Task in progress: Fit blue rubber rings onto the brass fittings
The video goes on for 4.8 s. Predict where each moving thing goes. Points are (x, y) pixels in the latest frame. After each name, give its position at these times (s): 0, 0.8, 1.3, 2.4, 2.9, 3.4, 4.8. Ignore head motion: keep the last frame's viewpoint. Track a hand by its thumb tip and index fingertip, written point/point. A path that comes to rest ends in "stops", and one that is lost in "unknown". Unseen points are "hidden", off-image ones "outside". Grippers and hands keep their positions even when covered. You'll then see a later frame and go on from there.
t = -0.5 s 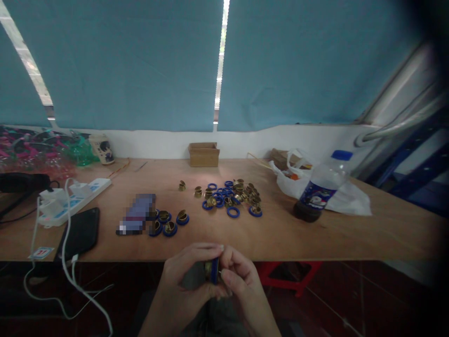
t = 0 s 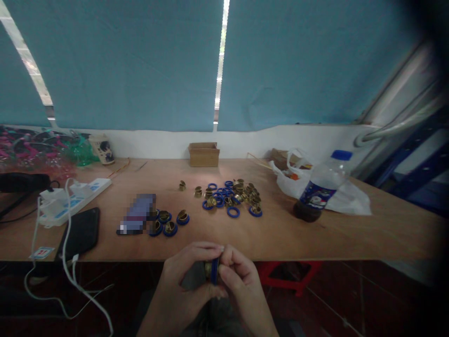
brass fitting with blue ring: (213, 271) (215, 269) (214, 268) (203, 256) (196, 230) (184, 219) (183, 225)
brass fitting with blue ring: (255, 211) (255, 211) (255, 211) (255, 211) (255, 211) (258, 211) (215, 255)
left hand: (221, 288)/(222, 258) (216, 268)/(220, 256) (218, 272)/(222, 256) (214, 261)/(208, 245) (199, 234)/(200, 218) (192, 224)/(197, 215) (217, 257)/(210, 231)
right hand: (221, 262)/(229, 278) (226, 259)/(226, 284) (228, 260)/(228, 284) (226, 254)/(220, 252) (239, 236)/(238, 245) (256, 210)/(256, 206) (213, 244)/(206, 237)

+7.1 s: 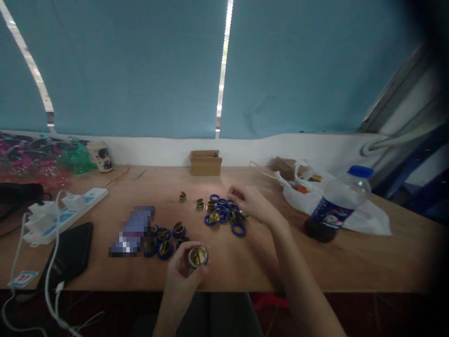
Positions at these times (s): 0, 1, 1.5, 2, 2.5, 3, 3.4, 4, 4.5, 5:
brass fitting with blue ring: (198, 256) (210, 330) (195, 304) (191, 302) (205, 300) (211, 310) (214, 317) (218, 326) (219, 329) (219, 330)
small metal pin: hidden (234, 282) (226, 276) (221, 278) (228, 278) hidden hidden hidden hidden hidden
left hand: (207, 259)/(201, 247) outside/(229, 314) (178, 324)/(206, 279) (178, 309)/(202, 274) (224, 336)/(210, 273) outside/(223, 286) outside/(221, 286) outside/(226, 308) outside/(228, 313) outside/(226, 320)
right hand: (230, 195)/(230, 201) (240, 277)/(235, 291) (235, 270)/(232, 286) (222, 278)/(219, 292) (232, 275)/(228, 292) (240, 293)/(234, 321) (236, 307)/(229, 333) (233, 309)/outside (231, 331)/outside (227, 321)/outside

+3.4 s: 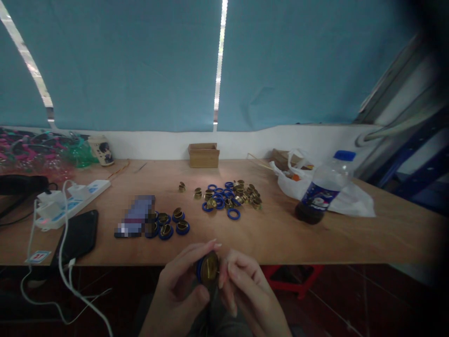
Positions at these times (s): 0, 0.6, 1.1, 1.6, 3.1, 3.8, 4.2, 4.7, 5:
brass fitting with blue ring: (207, 269) (210, 276) (212, 278) (212, 279) (204, 268) (207, 263) stops
left hand: (212, 291)/(214, 247) (214, 300)/(217, 261) (220, 305)/(218, 264) (218, 302)/(217, 269) (204, 258)/(211, 255) (202, 257)/(210, 248) (200, 260)/(207, 246) (209, 278)/(212, 246) (212, 280)/(207, 243)
right hand: (226, 263)/(220, 283) (224, 264)/(219, 287) (221, 279)/(224, 292) (218, 272)/(224, 290) (207, 252)/(212, 282) (214, 251)/(212, 275) (218, 257)/(223, 259) (212, 254)/(218, 258) (221, 252)/(220, 242)

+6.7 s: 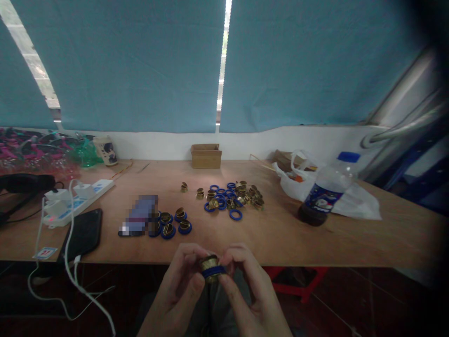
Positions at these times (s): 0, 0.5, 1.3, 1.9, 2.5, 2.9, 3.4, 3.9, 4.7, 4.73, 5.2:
brass fitting with blue ring: (184, 227) (184, 227) (184, 227) (184, 227) (184, 227) (184, 227) (184, 227) (184, 227) (176, 220) stops
brass fitting with blue ring: (213, 269) (215, 259) (211, 256) (217, 263) (205, 264) (199, 250) (202, 247) (204, 244) (191, 226) (191, 225) hidden
blue rubber ring: (236, 214) (236, 214) (236, 214) (236, 214) (236, 214) (236, 214) (236, 214) (235, 215) (237, 222) (237, 222) (244, 218)
left hand: (200, 270)/(207, 257) (210, 265)/(213, 256) (210, 264)/(205, 256) (220, 279)/(219, 248) (211, 267)/(207, 255) (202, 254)/(200, 242) (202, 254)/(205, 238) (204, 250)/(206, 235) (194, 231)/(188, 217) (197, 229)/(190, 216) (223, 203)/(220, 194)
right hand: (225, 271)/(221, 270) (228, 259)/(222, 261) (222, 258)/(218, 271) (224, 253)/(221, 273) (225, 246)/(223, 267) (225, 239)/(225, 257) (240, 234)/(239, 245) (233, 215)/(238, 210) (232, 221)/(242, 217) (233, 221)/(241, 216) (237, 215)/(239, 219)

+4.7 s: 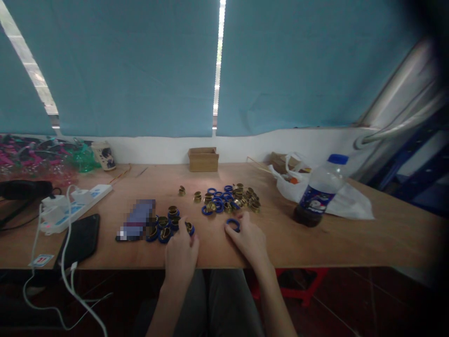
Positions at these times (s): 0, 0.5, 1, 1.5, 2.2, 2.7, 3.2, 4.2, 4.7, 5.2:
blue rubber ring: (233, 225) (239, 221) (242, 220) (243, 215) (220, 228) (226, 233) (227, 236) (234, 238) stops
brass fitting with blue ring: (209, 209) (208, 209) (206, 209) (204, 208) (211, 228) (214, 232) (215, 234) (207, 236) (209, 242) (216, 257)
left hand: (194, 233)/(188, 219) (220, 206)/(217, 197) unknown
right hand: (229, 223)/(237, 219) (233, 217)/(236, 222) (237, 215)/(236, 220) (239, 216)/(239, 210) (216, 232)/(223, 231) (219, 237)/(227, 227) (221, 240)/(230, 225) (231, 239)/(232, 229) (221, 240)/(215, 235) (224, 252)/(218, 248)

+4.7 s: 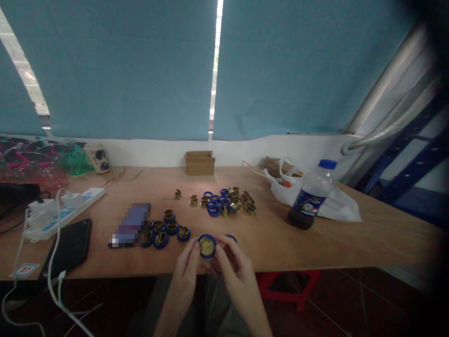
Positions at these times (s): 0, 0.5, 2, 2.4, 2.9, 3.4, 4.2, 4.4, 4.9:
brass fitting with blue ring: (207, 246) (213, 262) (211, 251) (212, 251) (207, 252) (208, 258) (208, 252) (205, 248) (201, 249)
left hand: (200, 244)/(201, 238) (207, 253)/(216, 253) (210, 258)/(211, 241) (211, 258)/(212, 241) (208, 258)/(208, 240) (204, 254)/(211, 253) (201, 251)/(206, 250) (205, 251)/(206, 241) (209, 257)/(197, 234)
right hand: (218, 245)/(212, 239) (222, 257)/(215, 253) (220, 247)/(217, 237) (222, 248)/(217, 240) (215, 254)/(213, 242) (216, 263)/(206, 244) (221, 252)/(209, 246) (218, 253)/(206, 247) (226, 245)/(233, 236)

